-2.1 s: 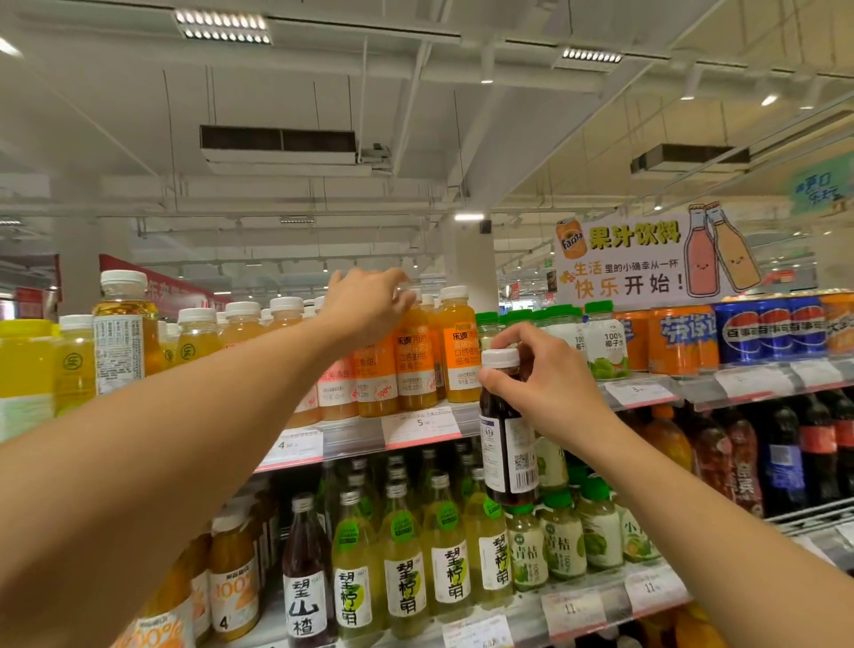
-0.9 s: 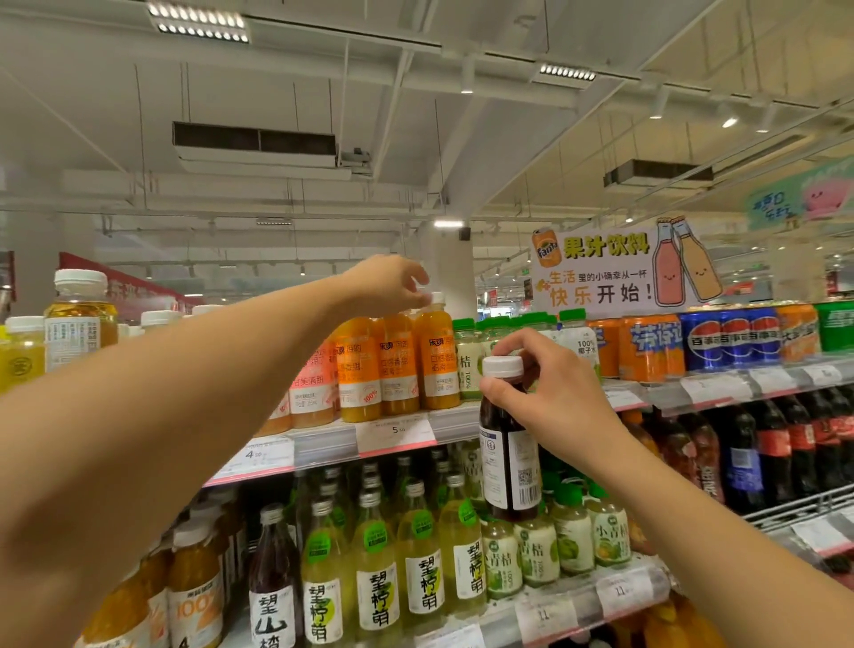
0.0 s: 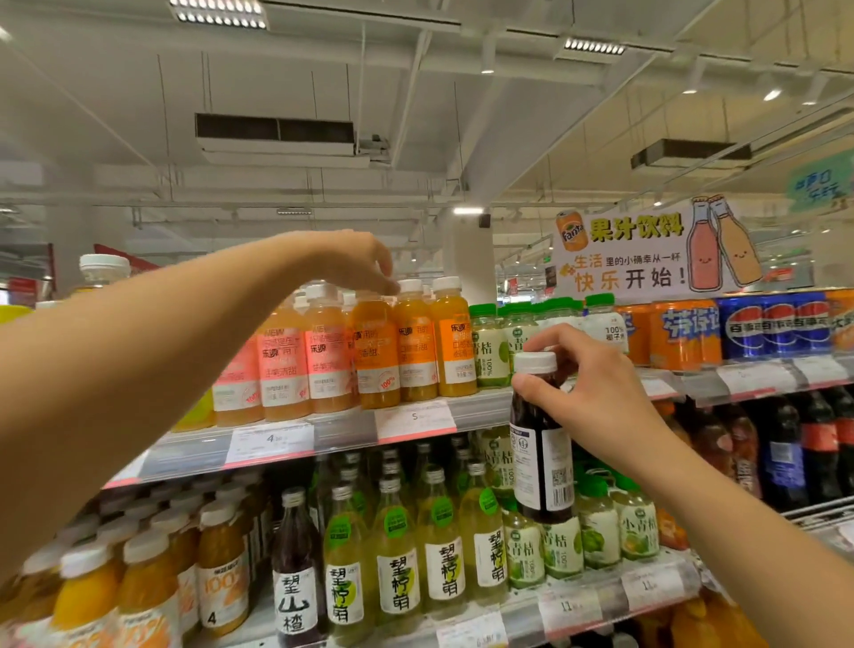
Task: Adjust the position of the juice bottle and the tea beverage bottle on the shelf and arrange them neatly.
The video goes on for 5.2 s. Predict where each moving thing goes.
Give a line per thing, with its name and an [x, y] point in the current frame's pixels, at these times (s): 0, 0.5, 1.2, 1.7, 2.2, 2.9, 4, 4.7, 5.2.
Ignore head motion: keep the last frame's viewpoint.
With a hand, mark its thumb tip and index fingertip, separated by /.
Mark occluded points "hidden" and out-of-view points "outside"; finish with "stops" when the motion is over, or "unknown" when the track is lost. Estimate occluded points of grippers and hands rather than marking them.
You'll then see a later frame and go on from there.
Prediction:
dark grape juice bottle with white cap: [540, 438] [490, 457] [263, 596] outside outside outside outside outside outside
left hand: [398, 290]/[388, 282] [388, 295]/[366, 295] [205, 500]/[223, 452] outside outside outside outside outside outside
right hand: [514, 378]/[524, 356] [465, 392]/[476, 365] [260, 506]/[279, 468] outside outside outside outside outside outside

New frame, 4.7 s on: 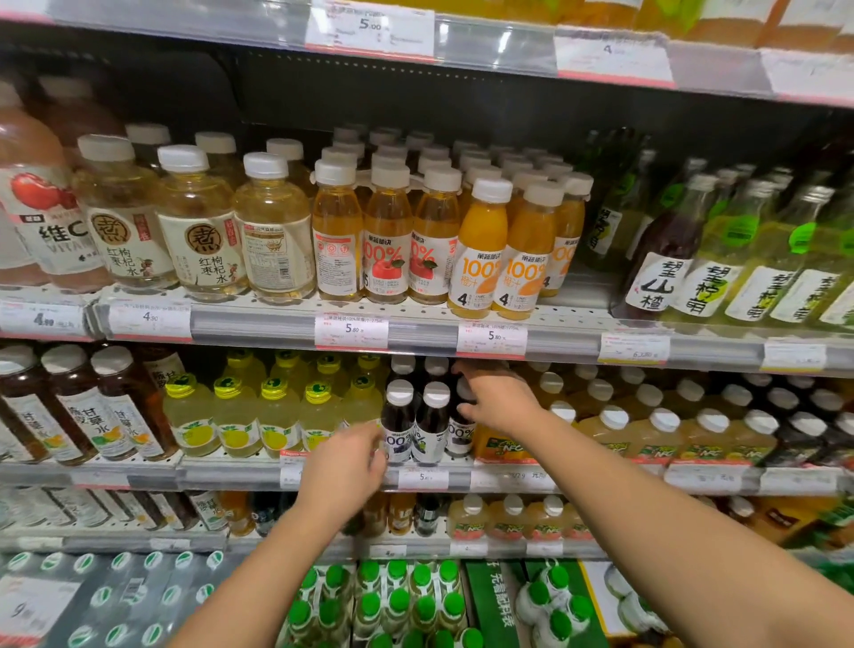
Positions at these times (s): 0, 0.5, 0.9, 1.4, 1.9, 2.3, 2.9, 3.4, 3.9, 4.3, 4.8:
left hand: [383, 446]/[385, 430] [400, 401]/[405, 373] [395, 401]/[402, 382] [390, 404]/[400, 385] [389, 403]/[404, 385] [387, 404]/[406, 383] [419, 419]/[415, 387] [358, 394]/[364, 367] [272, 483]/[277, 457] [290, 647]/[292, 613] [296, 639]/[298, 592]
right hand: [458, 404]/[463, 380] [470, 407]/[475, 397] [468, 416]/[474, 402] [434, 407]/[436, 379] [466, 407]/[468, 391] [466, 416]/[469, 398] [478, 420]/[474, 379] [462, 451]/[461, 415] [434, 517]/[429, 475] [467, 627]/[461, 580] [415, 622]/[417, 567]

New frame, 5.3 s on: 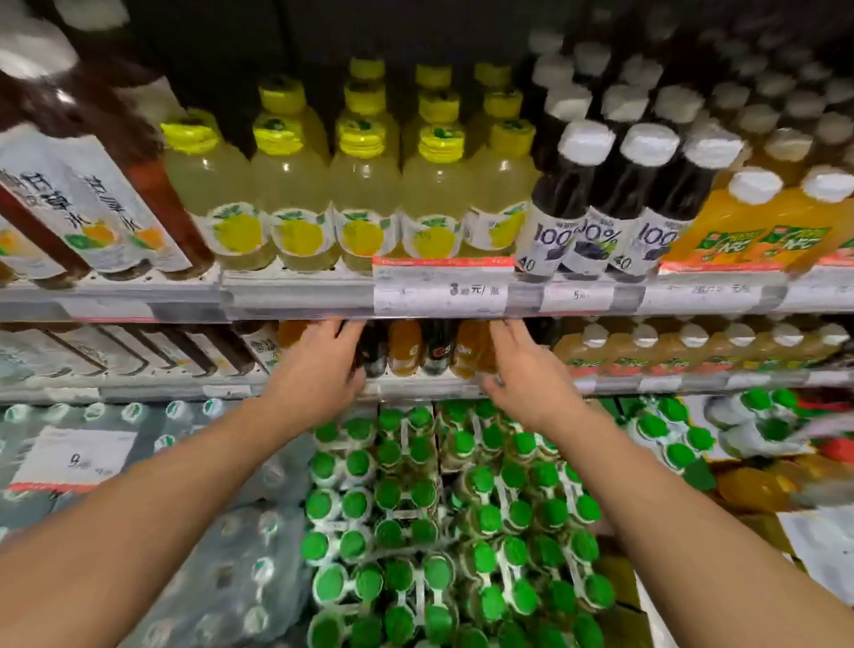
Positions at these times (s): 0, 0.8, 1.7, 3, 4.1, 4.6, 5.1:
small dark glass soda bottle: [374, 347] [377, 346] [313, 393] [377, 409] [466, 348] stops
small orange glass soda bottle: [468, 347] [471, 345] [384, 361] [369, 342] stops
left hand: [360, 371]/[358, 313] [376, 335]/[366, 335] [303, 394]/[302, 374] [380, 398]/[383, 378] [348, 383]/[351, 367] [340, 356]/[322, 350] [354, 327]/[332, 357]
right hand: [480, 371]/[490, 320] [471, 333]/[492, 328] [391, 353]/[398, 340] [365, 432]/[373, 372] [456, 345]/[491, 337] [477, 341]/[496, 334] [501, 323]/[515, 322]

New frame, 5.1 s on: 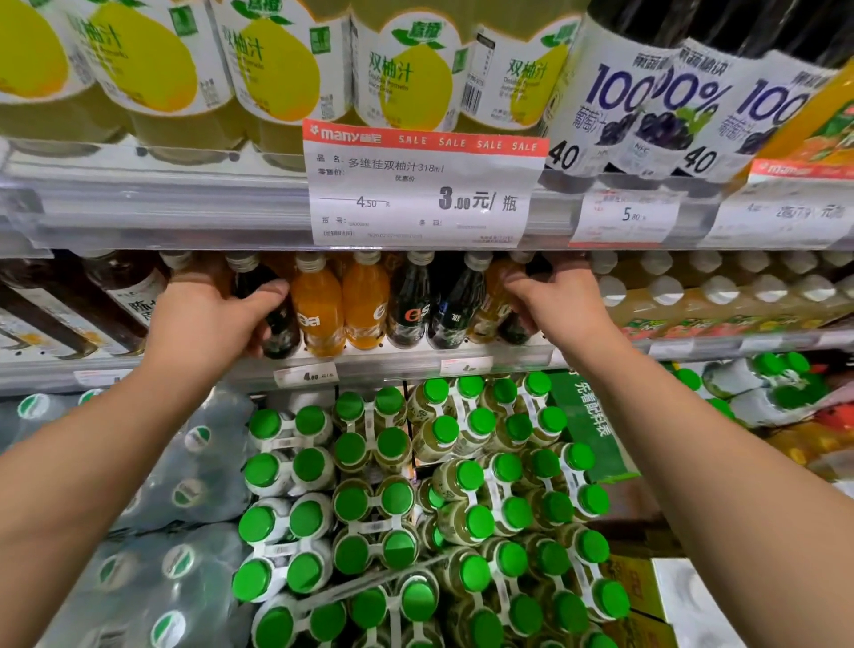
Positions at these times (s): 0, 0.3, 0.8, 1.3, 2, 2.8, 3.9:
small dark glass soda bottle: [270, 307] [271, 310] [235, 332] [110, 432] [57, 461] [392, 393] [507, 315]
small orange glass soda bottle: [495, 301] [502, 301] [479, 344] [181, 361] [183, 318] [260, 296] [260, 296]
left hand: [291, 278]/[261, 324] [284, 287]/[238, 338] [229, 332]/[215, 300] [96, 404]/[103, 386] [37, 434]/[58, 407] [423, 373]/[412, 353] [410, 303]/[447, 198]
right hand: [501, 272]/[517, 273] [505, 277]/[525, 268] [510, 333]/[526, 325] [272, 320]/[290, 320] [219, 262]/[270, 299] [374, 438]/[399, 384] [486, 327]/[526, 295]

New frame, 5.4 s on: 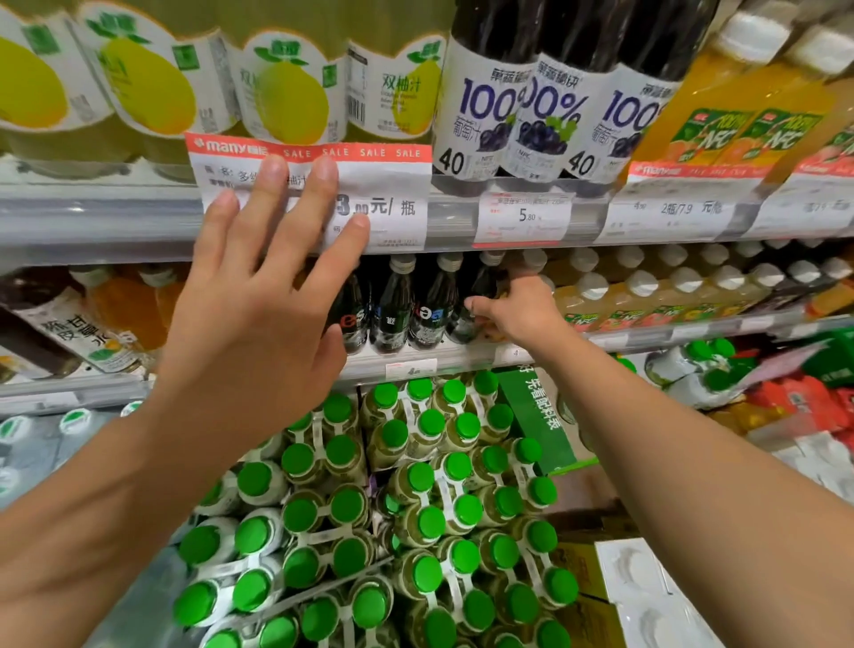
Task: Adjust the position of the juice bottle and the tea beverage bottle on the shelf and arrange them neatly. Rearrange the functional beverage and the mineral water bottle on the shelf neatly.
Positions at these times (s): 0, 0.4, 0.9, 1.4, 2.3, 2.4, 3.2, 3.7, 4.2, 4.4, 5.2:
left hand: [323, 316]/[344, 210] [320, 325]/[343, 214] [346, 335]/[373, 265] unknown
right hand: [453, 303]/[484, 303] [466, 306]/[492, 299] [518, 351]/[512, 311] unknown

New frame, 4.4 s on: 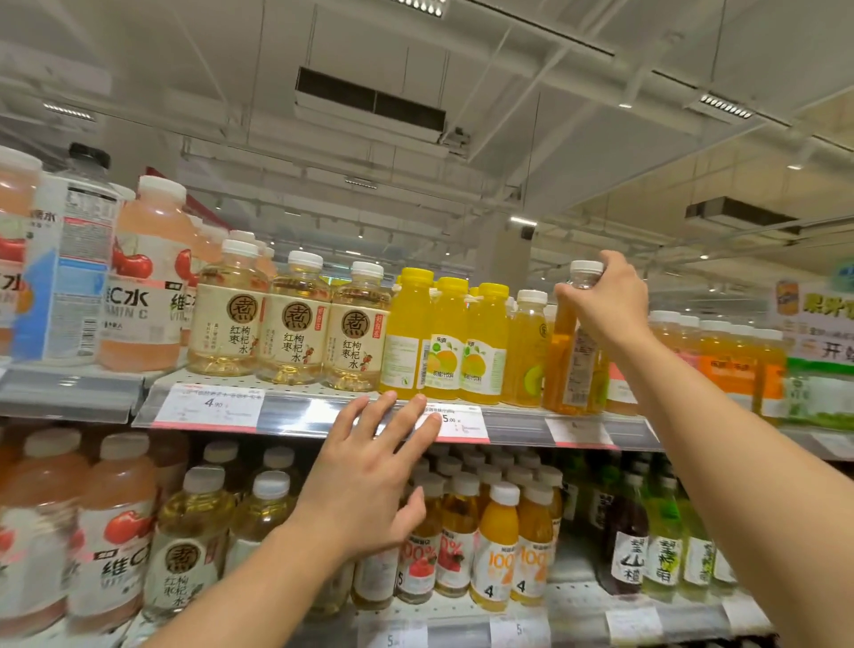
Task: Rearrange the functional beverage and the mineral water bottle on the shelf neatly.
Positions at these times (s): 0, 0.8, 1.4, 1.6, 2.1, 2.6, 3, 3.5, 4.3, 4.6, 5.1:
tall amber tea bottle with white cap: [576, 341] [663, 620] outside outside outside outside outside outside outside outside outside
left hand: [416, 499]/[423, 429] [437, 590]/[433, 521] outside unknown
right hand: [553, 287]/[590, 265] [626, 564]/[648, 523] outside outside outside outside outside outside outside outside outside

